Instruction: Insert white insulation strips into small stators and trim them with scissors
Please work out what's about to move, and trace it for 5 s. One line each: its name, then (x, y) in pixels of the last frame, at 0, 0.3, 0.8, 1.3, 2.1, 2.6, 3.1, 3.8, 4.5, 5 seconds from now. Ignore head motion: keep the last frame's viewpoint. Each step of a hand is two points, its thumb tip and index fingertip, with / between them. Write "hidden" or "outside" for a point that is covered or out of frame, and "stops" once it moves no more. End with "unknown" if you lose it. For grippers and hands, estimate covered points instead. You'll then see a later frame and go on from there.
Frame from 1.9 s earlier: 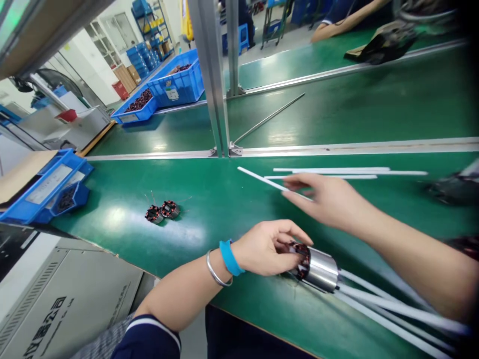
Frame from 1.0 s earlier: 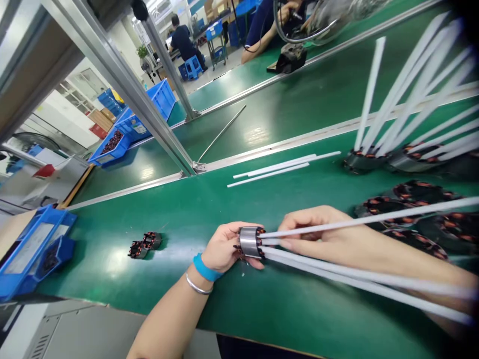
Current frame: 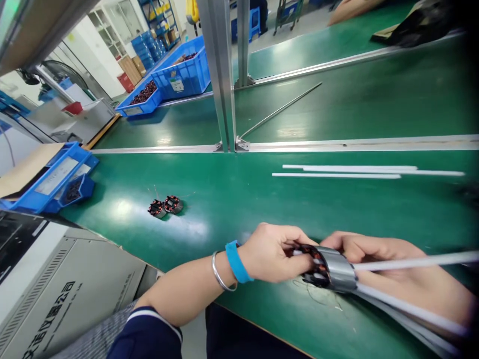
small metal stator with copper windings: (332, 269) (336, 273) (331, 276) (323, 259) (299, 234) (325, 254) (327, 263) (315, 237) (333, 231) (315, 243)
white insulation strip: (419, 262) (428, 257) (433, 261) (430, 200) outside outside hidden hidden hidden hidden
white insulation strip: (336, 176) (336, 176) (336, 176) (336, 176) (361, 250) (468, 274) hidden hidden hidden hidden
left hand: (315, 264)/(320, 258) (317, 271)/(334, 262) (309, 268)/(335, 256) (320, 257)/(322, 243) (316, 239)/(313, 224) (324, 256)/(321, 235) (307, 263)/(319, 248) (323, 239)/(315, 242) (327, 257)/(312, 236) (328, 244)/(298, 226)
right hand: (328, 261)/(361, 279) (323, 266)/(368, 279) (328, 271)/(378, 285) (330, 234)/(340, 248) (400, 267)/(413, 281) (337, 255)/(350, 254) unknown

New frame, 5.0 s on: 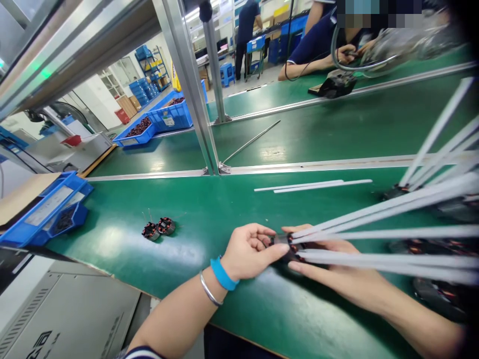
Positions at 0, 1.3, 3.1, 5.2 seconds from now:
small metal stator with copper windings: (284, 248) (353, 239) (326, 224) (297, 236)
bunch of white insulation strips: (382, 234) (331, 201) (334, 193) (293, 204)
right hand: (288, 261)/(284, 243) (404, 274)/(408, 220) unknown

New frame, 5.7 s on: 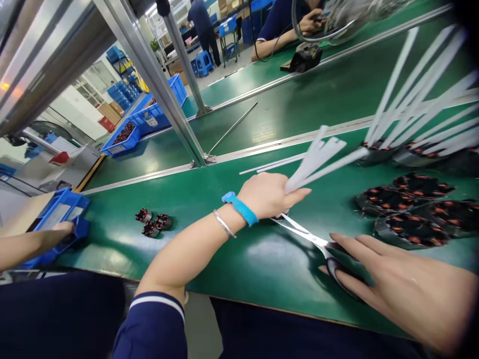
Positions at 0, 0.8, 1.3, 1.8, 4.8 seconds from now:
black-handled scissors: (323, 246) (334, 258) (310, 223) (308, 208) (372, 244)
small metal stator with copper windings: (376, 154) (376, 154) (376, 154) (376, 154) (302, 208)
bunch of white insulation strips: (311, 167) (302, 163) (299, 160) (296, 158) (294, 145)
bunch of white insulation strips: (408, 90) (408, 90) (408, 90) (408, 90) (368, 146)
left hand: (311, 189)/(283, 201) (297, 179)/(283, 189) (294, 180)/(279, 193) (290, 178)/(277, 190) (344, 176)/(330, 189)
right hand: (334, 261)/(328, 239) (337, 266)/(331, 243) (320, 232)/(323, 229) (317, 210)/(312, 208) (376, 266)/(383, 245)

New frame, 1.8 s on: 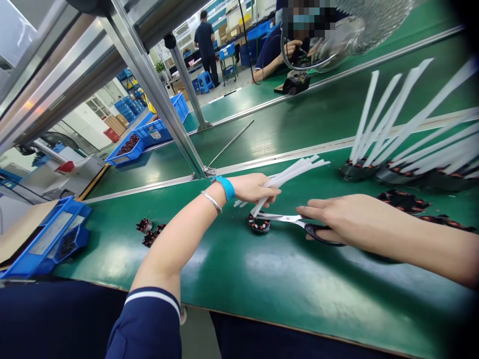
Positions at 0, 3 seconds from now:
black-handled scissors: (301, 221) (361, 259)
small metal stator with copper windings: (357, 172) (296, 221)
bunch of white insulation strips: (288, 175) (286, 163)
bunch of white insulation strips: (383, 118) (342, 169)
left hand: (283, 193)/(271, 204) (330, 193)/(319, 204)
right hand: (310, 224)/(306, 222) (367, 280)/(373, 260)

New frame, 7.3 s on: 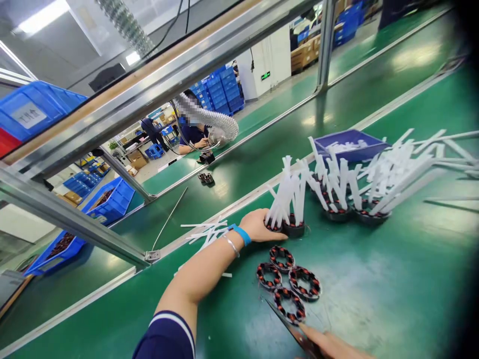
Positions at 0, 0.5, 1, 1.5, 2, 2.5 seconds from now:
black-handled scissors: hidden hidden outside outside (242, 353) (237, 343)
small metal stator with copper windings: (275, 224) (218, 313) (207, 333) (202, 334) (196, 344) (192, 338)
bunch of white insulation strips: (281, 194) (212, 277) (183, 299) (202, 278) (187, 276) (201, 277)
left hand: (290, 243)/(282, 222) (235, 327)/(221, 314) (209, 324)/(202, 332) (210, 317)/(196, 332) (191, 307)/(192, 317) (202, 331)/(190, 321)

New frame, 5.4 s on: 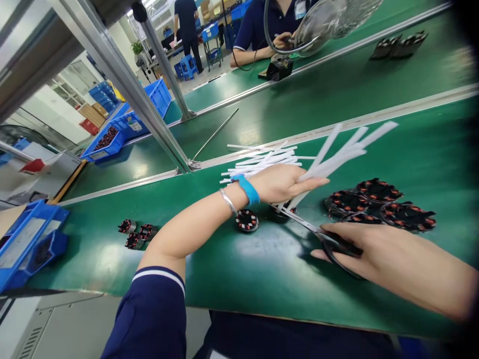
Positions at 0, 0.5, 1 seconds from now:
black-handled scissors: (317, 231) (317, 229) (331, 241)
bunch of white insulation strips: (333, 162) (345, 158) (300, 165)
left hand: (329, 185)/(292, 193) (331, 178)/(297, 187) (302, 198)/(299, 180)
right hand: (319, 243)/(321, 240) (322, 241)/(327, 243) (334, 257)/(344, 243)

